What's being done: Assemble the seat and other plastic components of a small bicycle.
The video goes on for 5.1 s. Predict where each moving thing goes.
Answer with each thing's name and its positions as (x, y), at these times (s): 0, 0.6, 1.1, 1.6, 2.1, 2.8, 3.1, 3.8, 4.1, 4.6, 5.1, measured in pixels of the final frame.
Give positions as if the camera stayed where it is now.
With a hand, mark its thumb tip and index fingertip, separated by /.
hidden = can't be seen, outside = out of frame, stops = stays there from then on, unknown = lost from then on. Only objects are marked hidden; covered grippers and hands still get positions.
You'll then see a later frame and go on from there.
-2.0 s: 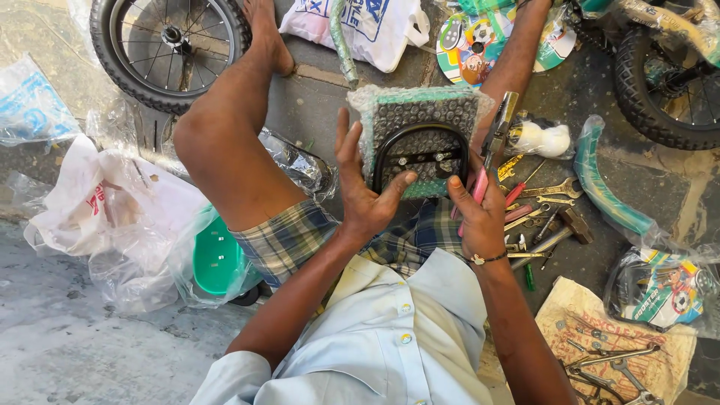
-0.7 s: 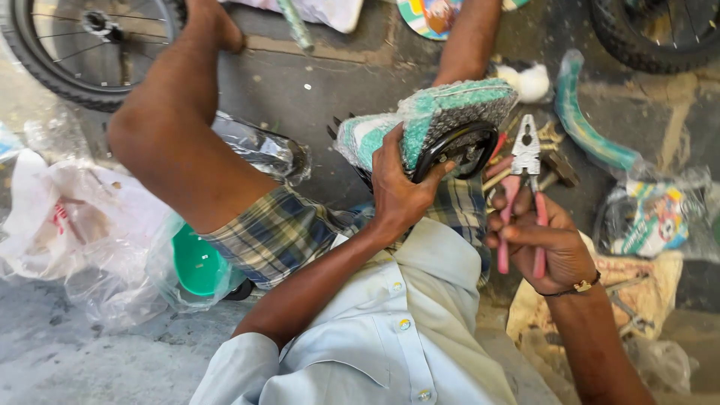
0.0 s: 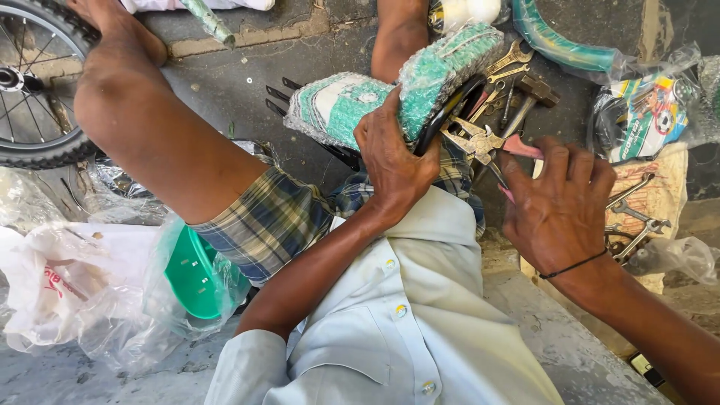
bubble-wrapped green seat with black carrier frame: (399, 101) (405, 108) (408, 107) (406, 115) (401, 112) (402, 104) (403, 106) stops
pink-handled pliers: (495, 149) (500, 161) (492, 175) (490, 180) (495, 159) (484, 169) (500, 159) (493, 162) (489, 181) (486, 178) (494, 160)
left hand: (436, 132)/(397, 86) (440, 140)/(402, 93) (443, 142)/(406, 94) stops
right hand: (516, 204)/(506, 155) (521, 220)/(511, 173) (488, 224)/(476, 202) (515, 215)/(509, 180) (522, 190)/(516, 160) (500, 210)/(488, 214) (510, 210)/(509, 173) (518, 206)/(514, 167) (497, 210)/(488, 202) (507, 210)/(515, 186) (525, 196)/(529, 174)

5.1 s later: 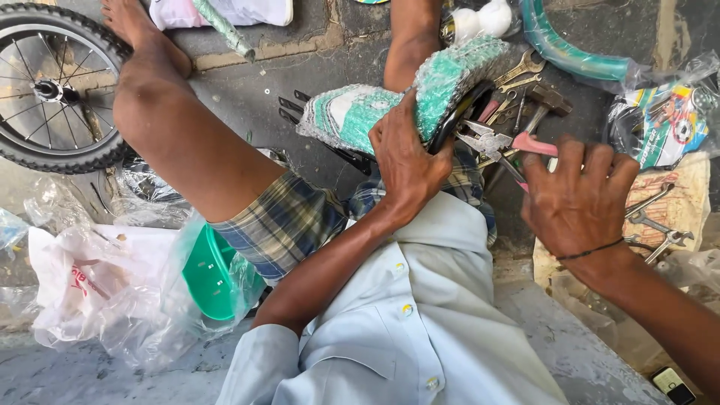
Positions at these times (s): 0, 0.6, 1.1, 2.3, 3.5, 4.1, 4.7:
bubble-wrapped green seat with black carrier frame: (407, 104) (402, 110) (407, 108) (407, 104) (398, 102) (396, 100) (394, 87)
pink-handled pliers: (503, 147) (499, 155) (504, 161) (495, 174) (490, 163) (491, 171) (480, 157)
left hand: (449, 137)/(413, 86) (447, 143)/(412, 92) (452, 146)/(420, 94) (448, 142)/(419, 92) (435, 146)/(409, 94) (430, 137)/(392, 93) (429, 135)/(390, 88)
right hand: (535, 182)/(538, 160) (518, 195)/(528, 168) (505, 203)/(522, 173) (498, 210)/(495, 212) (496, 203)/(519, 188) (483, 213)/(482, 181) (490, 202)/(471, 190)

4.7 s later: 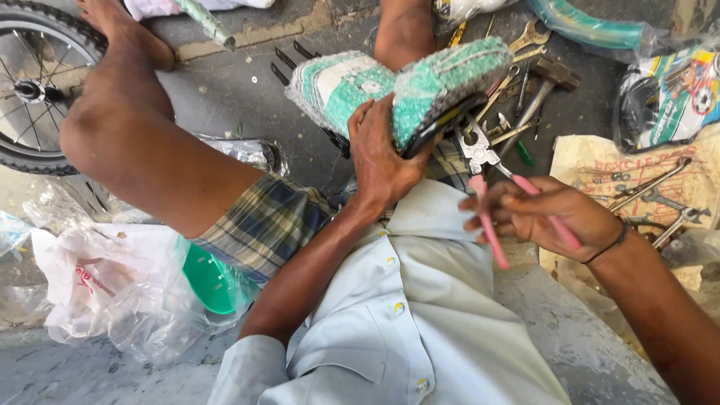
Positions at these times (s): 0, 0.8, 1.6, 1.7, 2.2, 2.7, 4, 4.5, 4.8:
pink-handled pliers: (484, 164) (501, 152) (495, 147) (485, 165) (497, 146) (497, 145) (493, 148) (499, 150) (484, 163)
right hand: (494, 211)/(475, 198) (492, 201)/(504, 172) (504, 196)/(511, 161) (503, 195)/(510, 163) (496, 191)/(502, 160) (491, 197)/(502, 163) (499, 195)/(501, 163) (496, 198)/(501, 162) (491, 201)/(486, 198)

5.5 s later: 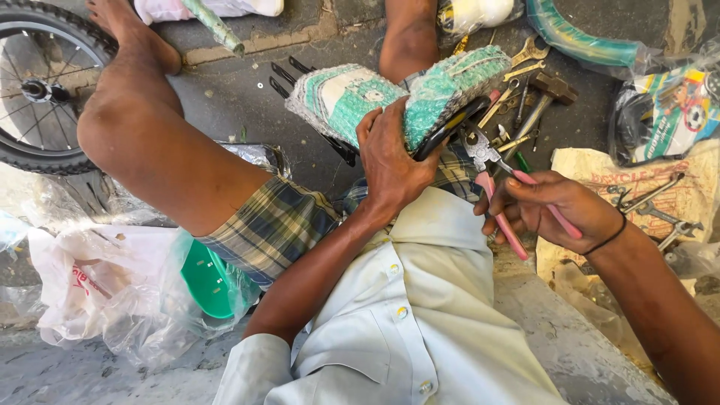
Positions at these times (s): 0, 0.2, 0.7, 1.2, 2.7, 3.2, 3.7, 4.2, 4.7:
bubble-wrapped green seat with black carrier frame: (398, 101) (396, 97) (404, 95) (400, 96) (388, 87) (389, 92) (393, 87) (387, 94) (382, 94)
pink-handled pliers: (488, 163) (497, 161) (493, 165) (504, 159) (489, 150) (494, 150) (480, 165) (494, 152) (481, 167)
left hand: (441, 139)/(404, 92) (442, 136)/(404, 93) (443, 144)/(415, 97) (439, 145)/(411, 96) (426, 128)/(394, 80) (432, 139)/(406, 87) (428, 142)/(414, 92) (433, 142)/(405, 89) (425, 140)/(403, 90)
right hand: (500, 200)/(500, 174) (486, 199)/(490, 181) (504, 211)/(485, 201) (497, 197)/(512, 168) (490, 188)/(483, 183) (489, 186)/(502, 158) (489, 212)/(481, 211) (488, 190)/(502, 159) (490, 216)/(484, 212)

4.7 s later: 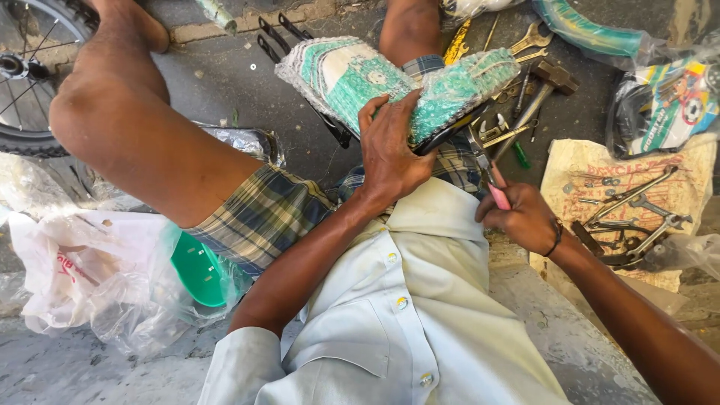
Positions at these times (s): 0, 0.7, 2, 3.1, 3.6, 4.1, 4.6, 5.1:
bubble-wrapped green seat with black carrier frame: (397, 90) (222, 12) outside outside outside outside outside outside
pink-handled pliers: (487, 169) (513, 96) stops
left hand: (436, 139)/(419, 87) outside outside outside outside outside outside outside
right hand: (493, 218)/(487, 214) (523, 104)/(528, 92) outside outside outside outside outside outside

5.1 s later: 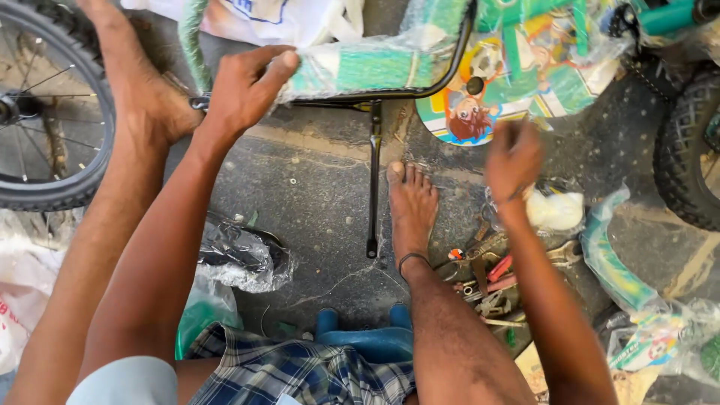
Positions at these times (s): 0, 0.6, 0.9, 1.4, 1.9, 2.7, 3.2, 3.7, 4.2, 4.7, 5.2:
bubble-wrapped green seat with black carrier frame: (371, 70) (391, 268) stops
green and white plastic part in clear bag: (529, 13) (529, 13) outside outside outside (396, 367) (405, 361) (419, 347) (410, 340) (394, 318) (411, 339)
left hand: (299, 59)/(294, 53) (259, 222)/(243, 192) outside outside outside (363, 377)/(366, 371) outside/(375, 376) outside/(361, 402) (384, 395)/(376, 370) (372, 350)/(365, 336) (399, 379)/(394, 348)
right hand: (490, 122)/(495, 126) (666, 55)/(680, 48) (628, 57)/(652, 63) unknown

